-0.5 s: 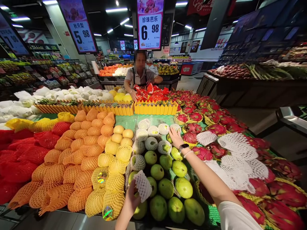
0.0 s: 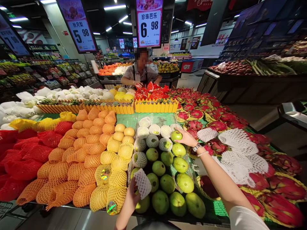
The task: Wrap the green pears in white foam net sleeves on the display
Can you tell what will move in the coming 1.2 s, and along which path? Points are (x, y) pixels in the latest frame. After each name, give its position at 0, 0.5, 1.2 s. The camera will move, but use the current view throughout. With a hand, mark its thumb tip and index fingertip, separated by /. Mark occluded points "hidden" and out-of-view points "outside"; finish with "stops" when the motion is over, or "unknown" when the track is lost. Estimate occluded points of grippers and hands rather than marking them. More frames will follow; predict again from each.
white foam net sleeve: (142, 183) (149, 175) (162, 175)
green pear: (176, 135) (188, 143) (174, 169)
left hand: (139, 192)/(136, 178) (147, 184)/(142, 170) (157, 185)/(159, 169)
right hand: (174, 140)/(174, 127) (196, 140)/(184, 137) (176, 173)/(172, 159)

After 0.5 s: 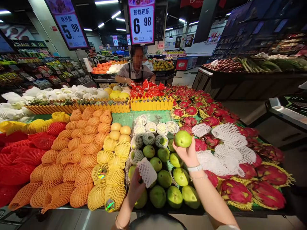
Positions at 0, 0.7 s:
white foam net sleeve: (147, 172) (159, 171)
green pear: (183, 139) (170, 164)
left hand: (145, 181)/(140, 167) (154, 181)/(156, 165)
right hand: (191, 135)/(179, 134) (172, 167)/(168, 155)

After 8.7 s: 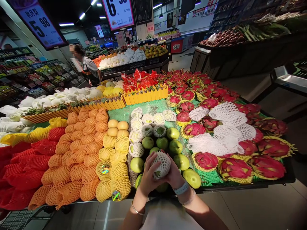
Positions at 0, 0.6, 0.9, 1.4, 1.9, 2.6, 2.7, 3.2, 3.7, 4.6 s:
white foam net sleeve: (162, 165) (154, 162) (158, 164) (162, 163) (168, 142) (164, 103) (165, 103) (164, 107) stops
green pear: (161, 166) (154, 161) (157, 164) (160, 164) (166, 142) (164, 103) (165, 103) (164, 107) stops
white foam net sleeve: (226, 137) (226, 137) (226, 137) (226, 137) (226, 137) (226, 137) (226, 137) (226, 137) (224, 136) (161, 162)
left hand: (167, 178)/(161, 163) (144, 164)/(149, 155) (167, 177)/(149, 154) (169, 174)/(154, 156) (172, 150)/(162, 134) (168, 103)/(165, 100) (169, 104)/(165, 100) (163, 110)/(160, 103) (156, 177)/(163, 168) (152, 165)/(150, 157)
right hand: (166, 153)/(160, 154) (163, 156)/(159, 148) (167, 153)/(157, 154) (166, 153)/(163, 149) (183, 145)/(179, 137) (251, 198)/(243, 193) (253, 200)/(245, 195) (229, 149)/(222, 145) (229, 136)/(228, 131) (171, 164)/(171, 163)

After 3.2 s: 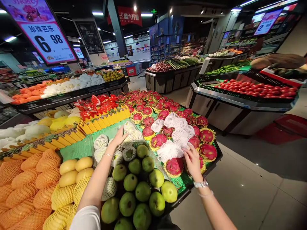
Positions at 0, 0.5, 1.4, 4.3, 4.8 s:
white foam net sleeve: (180, 139) (180, 140) (136, 195) (139, 212) (139, 212)
left hand: (129, 133)/(125, 126) (135, 219)/(140, 201) (127, 205)/(124, 194) (144, 217)/(145, 220) (140, 213)/(141, 216)
right hand: (185, 152)/(181, 149) (183, 139)/(182, 135) (146, 192)/(147, 190) (147, 220)/(131, 208) (145, 220)/(131, 204)

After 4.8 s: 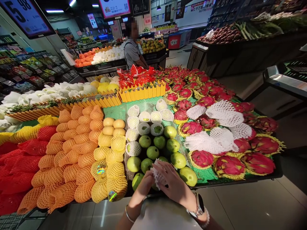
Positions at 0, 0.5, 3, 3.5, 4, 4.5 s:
white foam net sleeve: (157, 174) (150, 166) hidden (153, 162) (152, 160) (162, 159)
green pear: (170, 132) (170, 132) (170, 146) (164, 160) (160, 156) (166, 156)
left hand: (158, 176)/(158, 178) (141, 164)/(147, 163) unknown
right hand: (161, 182)/(152, 165) (163, 175)/(158, 166) (176, 146)/(172, 138) (167, 162)/(162, 148) (152, 173)/(166, 148) (170, 160)/(171, 146)

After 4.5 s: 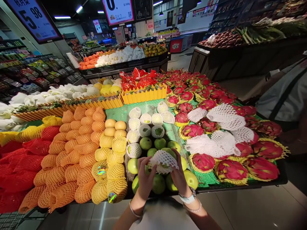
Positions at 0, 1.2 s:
green pear: (166, 158) (162, 169)
right hand: (170, 162)/(172, 149) (171, 159)/(160, 156)

